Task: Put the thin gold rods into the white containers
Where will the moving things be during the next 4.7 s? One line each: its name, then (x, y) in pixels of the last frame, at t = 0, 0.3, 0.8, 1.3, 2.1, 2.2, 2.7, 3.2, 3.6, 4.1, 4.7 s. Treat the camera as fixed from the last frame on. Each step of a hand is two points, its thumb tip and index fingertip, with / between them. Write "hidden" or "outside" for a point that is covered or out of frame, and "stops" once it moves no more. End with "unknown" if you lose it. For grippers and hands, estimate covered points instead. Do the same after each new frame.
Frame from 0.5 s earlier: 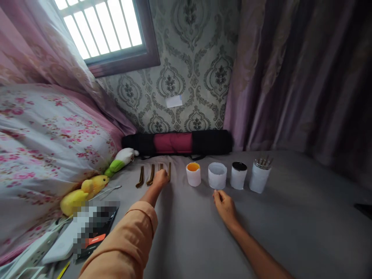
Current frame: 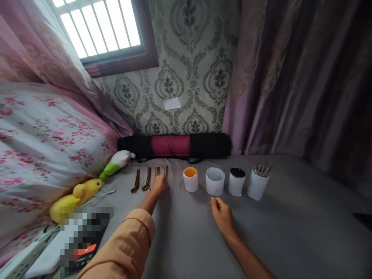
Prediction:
thin gold rod: hidden hidden hidden hidden hidden hidden hidden (166, 175) (169, 178) (172, 183) (176, 188)

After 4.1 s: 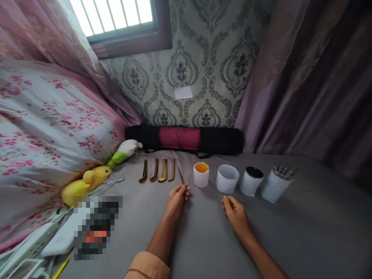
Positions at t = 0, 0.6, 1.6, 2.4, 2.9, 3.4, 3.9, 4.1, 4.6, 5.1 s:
thin gold rod: (182, 177) (187, 184) (197, 180) (222, 189) (229, 200) (227, 200) (229, 199) (230, 199) stops
left hand: (187, 186)/(188, 185) (196, 193)/(198, 191) (199, 203)/(204, 196) (203, 206)/(206, 198) (206, 208)/(209, 199) (203, 204)/(207, 196) (205, 199)/(211, 203) (204, 199)/(211, 204) (212, 206)/(216, 209) (212, 207)/(215, 210)
right hand: (224, 197)/(222, 204) (224, 197)/(221, 204) (223, 200)/(219, 202) (222, 202)/(218, 196) (222, 202)/(218, 196) (224, 201)/(219, 200) (226, 199)/(222, 198) (226, 199)/(222, 199) (228, 199)/(223, 202) (233, 199)/(226, 202)

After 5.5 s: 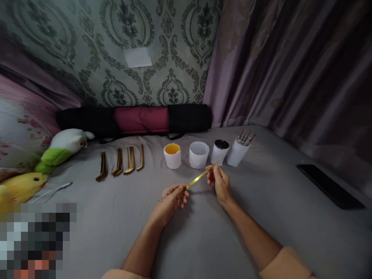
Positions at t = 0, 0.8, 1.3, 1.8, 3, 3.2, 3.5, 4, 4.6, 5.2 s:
thin gold rod: (202, 176) (202, 177) (200, 176) (204, 175) (257, 142) (269, 133) (276, 123) (278, 121) (271, 123) (260, 128)
left hand: (185, 186)/(189, 187) (184, 185)/(188, 186) (182, 184)/(185, 184) (181, 184)/(185, 184) (174, 183)/(178, 181) stops
right hand: (217, 167)/(207, 169) (226, 163)/(218, 164) (223, 163)/(218, 164) (227, 163)/(221, 164) (297, 124)/(287, 127) (312, 113)/(300, 116) (318, 103)/(305, 107) (315, 101)/(302, 105) (299, 102)/(289, 105) (274, 112)/(268, 115)

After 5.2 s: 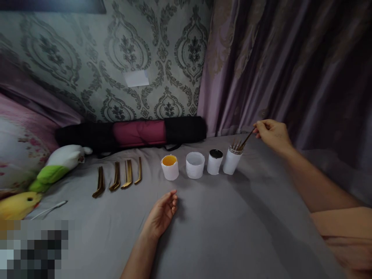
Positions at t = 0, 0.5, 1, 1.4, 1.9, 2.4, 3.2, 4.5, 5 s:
thin gold rod: (248, 137) (244, 141) (242, 143) (241, 144) (241, 145) (241, 145) hidden hidden hidden
right hand: (257, 123)/(253, 126) (251, 129)/(247, 132) (246, 134)/(244, 137) (244, 137)/(241, 140) (243, 138)/(244, 141) (243, 140)/(243, 143) unknown

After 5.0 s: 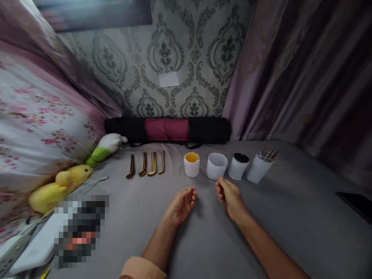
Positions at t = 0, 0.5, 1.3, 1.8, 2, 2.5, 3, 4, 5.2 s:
left hand: (192, 189)/(194, 188) (192, 188)/(194, 188) (176, 177)/(175, 177) (165, 171)/(166, 170) (164, 169)/(164, 169) (163, 170)/(164, 168) (162, 170)/(164, 168) (163, 170)/(165, 168) (167, 165)/(166, 166)
right hand: (221, 178)/(218, 186) (212, 186)/(209, 194) (211, 187)/(208, 195) stops

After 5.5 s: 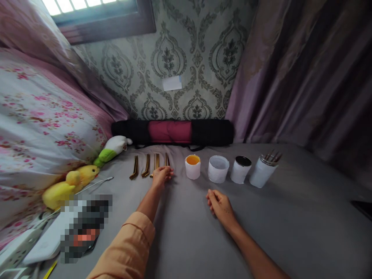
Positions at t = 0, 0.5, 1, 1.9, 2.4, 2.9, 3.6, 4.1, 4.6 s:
thin gold rod: (168, 162) (171, 166) (173, 170) (176, 175) (189, 166) (212, 179) (221, 188) stops
left hand: (170, 167)/(170, 168) (174, 173)/(175, 172) (180, 180)/(180, 176) (187, 188)/(189, 184) (193, 195)/(197, 187) (195, 199)/(201, 190) (195, 200)/(201, 192) (196, 197)/(200, 192) (196, 193)/(202, 194)
right hand: (209, 191)/(207, 199) (209, 191)/(207, 199) (208, 192)/(207, 199) (209, 191)/(205, 197) (211, 191)/(206, 191) (209, 193)/(207, 187) (209, 194)/(207, 189) (212, 191)/(209, 190) (214, 191)/(212, 190)

